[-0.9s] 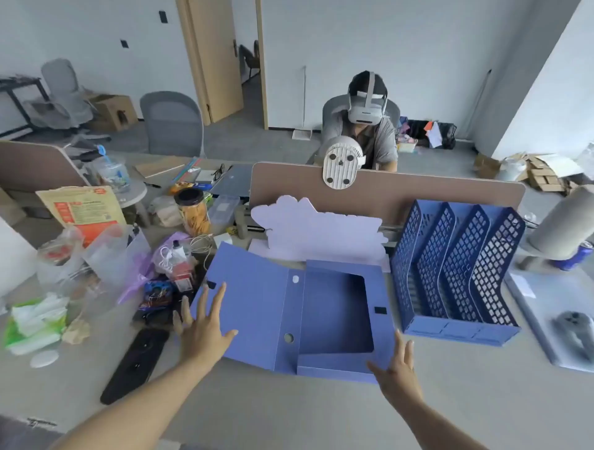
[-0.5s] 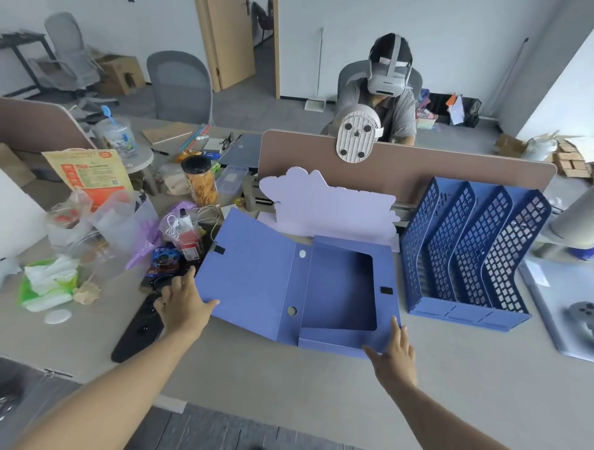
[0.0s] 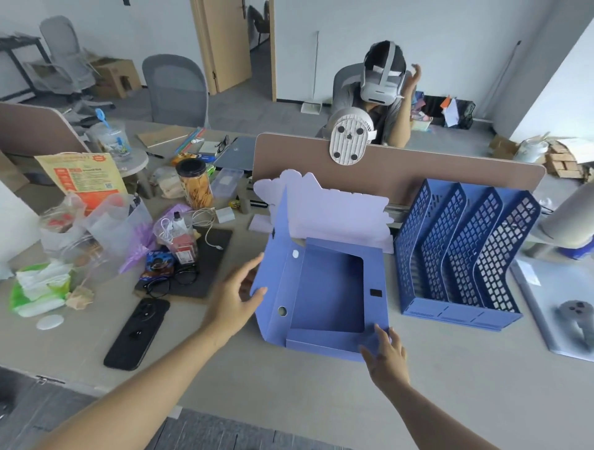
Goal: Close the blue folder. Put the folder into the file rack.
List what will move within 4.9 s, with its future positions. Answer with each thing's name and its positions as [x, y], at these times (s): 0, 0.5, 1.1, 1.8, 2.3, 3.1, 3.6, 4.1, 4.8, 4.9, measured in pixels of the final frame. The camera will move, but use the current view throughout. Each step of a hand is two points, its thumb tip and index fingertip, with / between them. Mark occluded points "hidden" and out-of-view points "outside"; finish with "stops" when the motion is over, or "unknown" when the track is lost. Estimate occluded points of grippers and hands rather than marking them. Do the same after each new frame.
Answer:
blue box folder: [320, 295] [338, 285] [339, 290] [343, 296] [342, 298] [333, 302] [340, 264] [441, 258] [509, 246] [500, 239]
left hand: [262, 289]/[260, 257] [347, 311]/[337, 266] [335, 300]/[298, 267] [341, 310]/[299, 269] [342, 311]/[299, 267] [333, 317]/[290, 271] [330, 293]/[295, 240] [421, 295]/[393, 217] [512, 244]/[492, 187] [501, 236]/[484, 180]
right hand: [361, 347]/[376, 326] [365, 275]/[365, 262] [367, 296]/[380, 271] [373, 321]/[380, 297] [371, 310]/[384, 289] [359, 327]/[373, 312] [380, 272]/[395, 259] [492, 270]/[516, 259] [543, 252]/[592, 257] [529, 244]/[575, 247]

